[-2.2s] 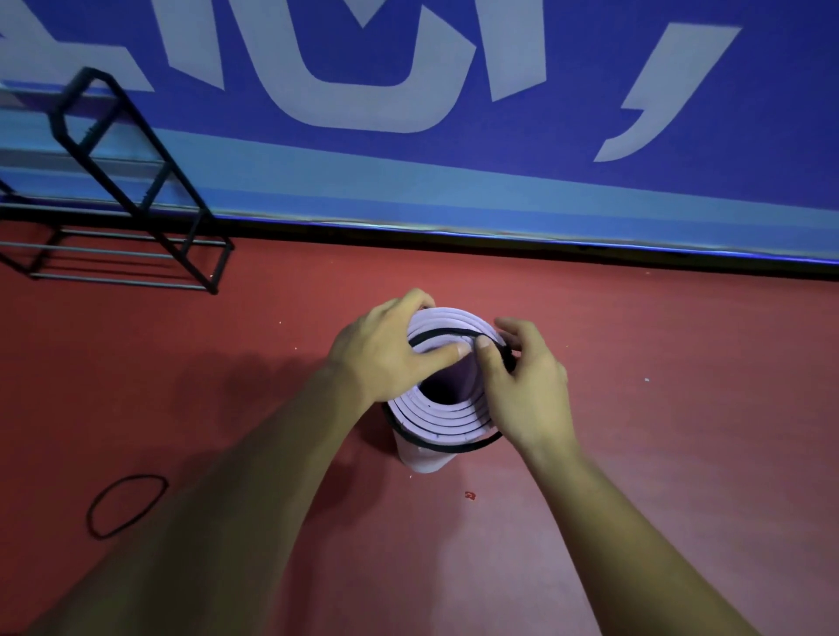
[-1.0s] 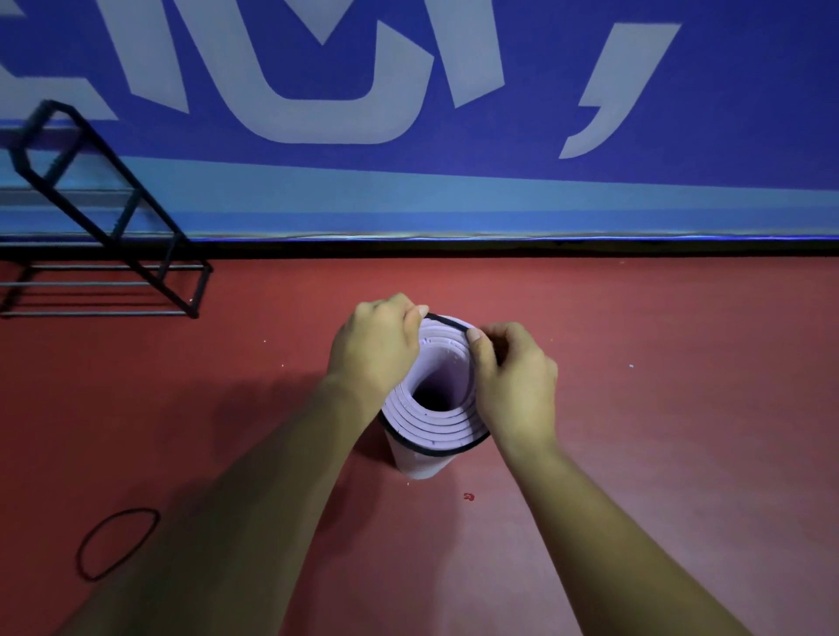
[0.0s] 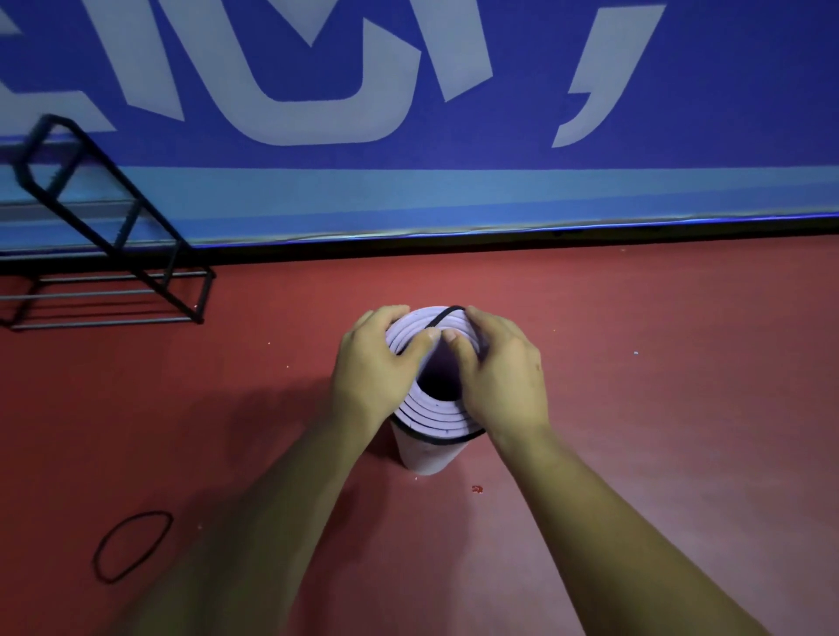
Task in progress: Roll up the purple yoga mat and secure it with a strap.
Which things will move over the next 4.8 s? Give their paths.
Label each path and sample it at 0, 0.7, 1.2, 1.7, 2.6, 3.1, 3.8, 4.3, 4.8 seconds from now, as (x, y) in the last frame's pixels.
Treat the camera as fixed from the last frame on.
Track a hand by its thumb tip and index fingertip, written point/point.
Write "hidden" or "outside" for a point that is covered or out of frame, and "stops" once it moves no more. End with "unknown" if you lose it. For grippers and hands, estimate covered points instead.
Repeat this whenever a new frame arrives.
purple rolled yoga mat: (434, 393) (409, 388) (414, 382) (412, 386) (409, 380) (412, 383) (411, 389) (424, 395) (445, 422)
black elastic loop strap: (437, 441) (418, 439) (422, 430) (420, 431) (422, 441) (422, 444) (426, 453) (436, 440) (454, 446)
left hand: (433, 332)/(411, 313) (364, 305)/(365, 322) (383, 332)/(377, 319) (358, 311)/(352, 323) (361, 316)/(372, 308) (387, 308)/(391, 315) (379, 311)/(387, 325) (388, 335)/(391, 308) (437, 384)/(392, 336)
right hand: (455, 332)/(470, 309) (428, 332)/(430, 306) (430, 323)/(436, 293) (431, 327)/(427, 312) (430, 326)/(426, 296) (424, 328)/(426, 309) (423, 337)/(435, 330) (441, 368)/(483, 315) (441, 427)/(506, 319)

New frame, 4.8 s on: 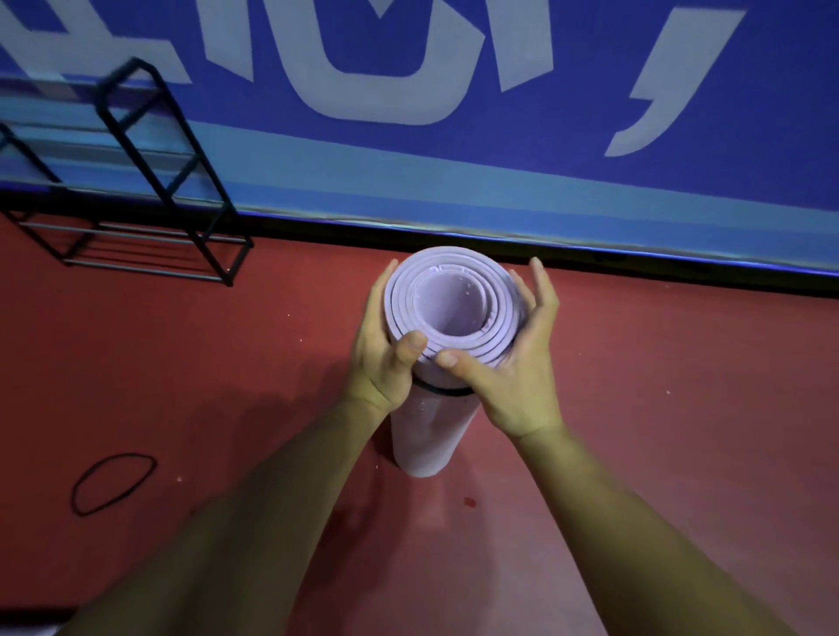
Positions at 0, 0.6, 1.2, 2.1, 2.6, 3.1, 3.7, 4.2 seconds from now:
purple rolled yoga mat: (442, 362) (442, 403) (414, 422) (443, 419) (446, 413) (443, 409) (442, 407) (436, 408)
black elastic loop strap: (447, 389) (445, 389) (411, 405) (448, 415) (449, 414) (446, 424) (441, 432) (434, 443)
left hand: (439, 304)/(404, 277) (436, 369)/(408, 287) (405, 388)/(361, 307) (447, 411)/(400, 320) (454, 410)/(404, 328) (440, 413)/(396, 331) (443, 432)/(401, 339) (435, 433)/(398, 347)
right hand: (436, 355)/(527, 263) (441, 390)/(481, 319) (412, 415)/(436, 335) (446, 407)/(470, 355) (451, 407)/(472, 354) (438, 427)/(473, 362) (438, 426)/(476, 353) (431, 435)/(461, 362)

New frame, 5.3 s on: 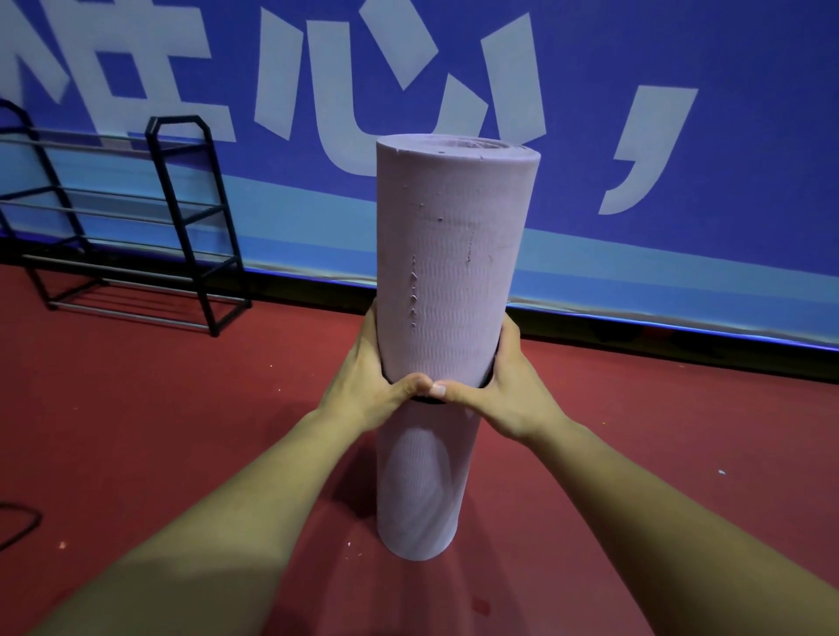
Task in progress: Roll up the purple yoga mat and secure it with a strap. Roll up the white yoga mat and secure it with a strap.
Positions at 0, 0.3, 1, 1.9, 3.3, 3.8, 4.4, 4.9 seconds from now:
purple rolled yoga mat: (439, 341) (440, 340) (438, 323) (389, 171) hidden hidden hidden hidden
black elastic loop strap: (433, 397) (430, 400) (427, 399) (316, 278) hidden hidden hidden hidden
left hand: (439, 372)/(388, 296) (434, 378)/(393, 307) (434, 375)/(381, 311) outside unknown
right hand: (432, 390)/(482, 300) (428, 404)/(476, 311) (424, 399)/(471, 316) outside/(86, 352) unknown

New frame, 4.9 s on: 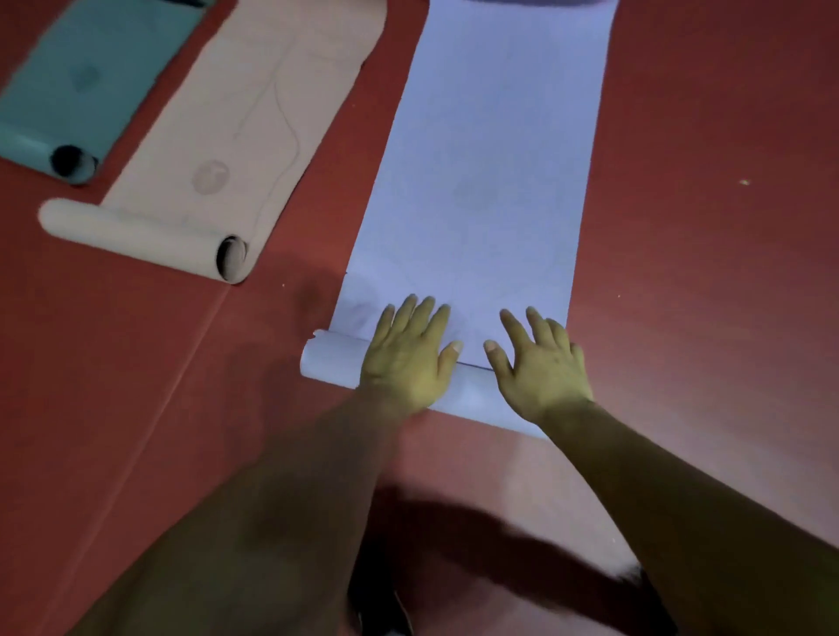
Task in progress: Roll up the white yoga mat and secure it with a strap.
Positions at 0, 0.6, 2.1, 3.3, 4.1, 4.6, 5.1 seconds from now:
bluish-white yoga mat: (478, 203) (478, 203) (424, 403) (403, 463) (400, 457) stops
left hand: (453, 341)/(440, 310) (409, 391)/(406, 357) (395, 476)/(389, 453) (383, 548)/(382, 522) (386, 538)/(387, 522) (391, 527)/(392, 512) (388, 528)/(388, 513)
right hand: (493, 342)/(507, 308) (436, 412)/(456, 385) (406, 485)/(427, 469) (399, 564)/(411, 538) (399, 545)/(410, 534) (401, 532)/(409, 522) (396, 528)/(402, 512)

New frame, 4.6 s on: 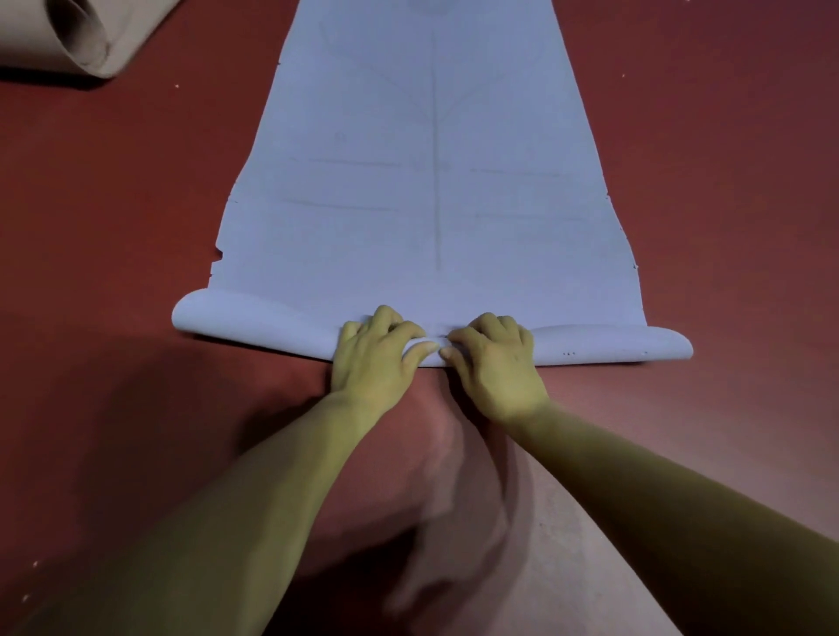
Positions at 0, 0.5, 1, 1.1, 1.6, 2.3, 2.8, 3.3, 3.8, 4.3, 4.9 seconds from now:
bluish-white yoga mat: (434, 181) (435, 178) (436, 169) (433, 169) (416, 146) (430, 139) (434, 136) (435, 130) stops
left hand: (430, 341)/(419, 340) (423, 347)/(415, 335) (421, 339)/(415, 319) (420, 336)/(413, 321) (419, 331)/(413, 316) (419, 309)/(416, 292) (417, 298)/(413, 290) (420, 289)/(413, 277) (417, 284)/(413, 271) (421, 280)/(417, 257) (419, 269)/(411, 250)
right hand: (450, 344)/(454, 342) (440, 336)/(437, 332) (447, 343)/(447, 333) (447, 338)/(447, 327) (455, 339)/(450, 337) (440, 308)/(443, 303) (440, 307)/(451, 291) (441, 288)/(449, 277) (438, 284)/(445, 271) (443, 276)/(449, 266) (439, 269)/(445, 256)

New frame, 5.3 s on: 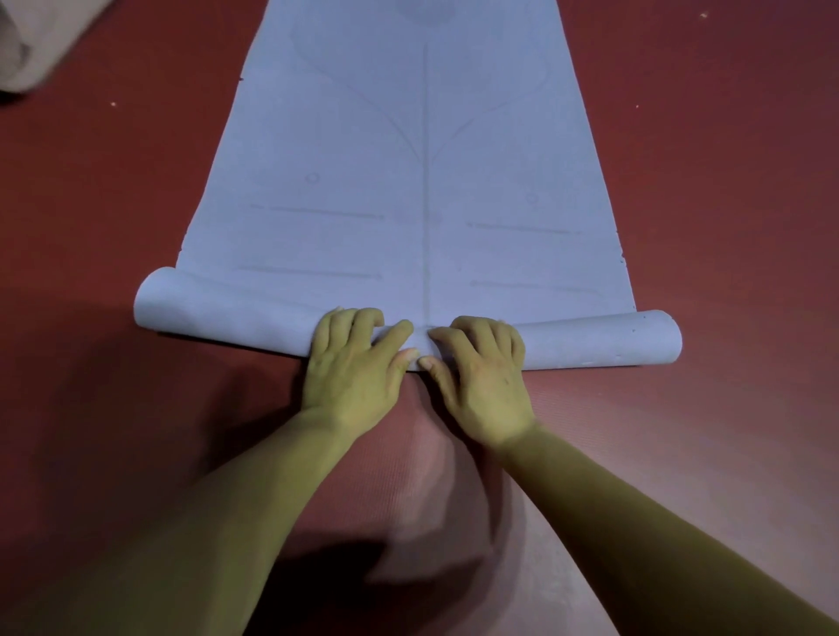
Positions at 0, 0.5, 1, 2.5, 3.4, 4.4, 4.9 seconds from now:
bluish-white yoga mat: (419, 190) (423, 180) (425, 171) (432, 126) (419, 112) (432, 100) (432, 93)
left hand: (405, 342)/(396, 324) (403, 330)/(399, 315) (403, 315)/(393, 301) (412, 286)/(400, 272) (412, 263)/(406, 249) (414, 252)/(401, 236) (412, 252)/(396, 228)
right hand: (431, 350)/(440, 333) (435, 336)/(446, 320) (433, 326)/(450, 308) (436, 290)/(448, 269) (435, 260)/(440, 248) (427, 254)/(436, 229) (427, 256)/(437, 229)

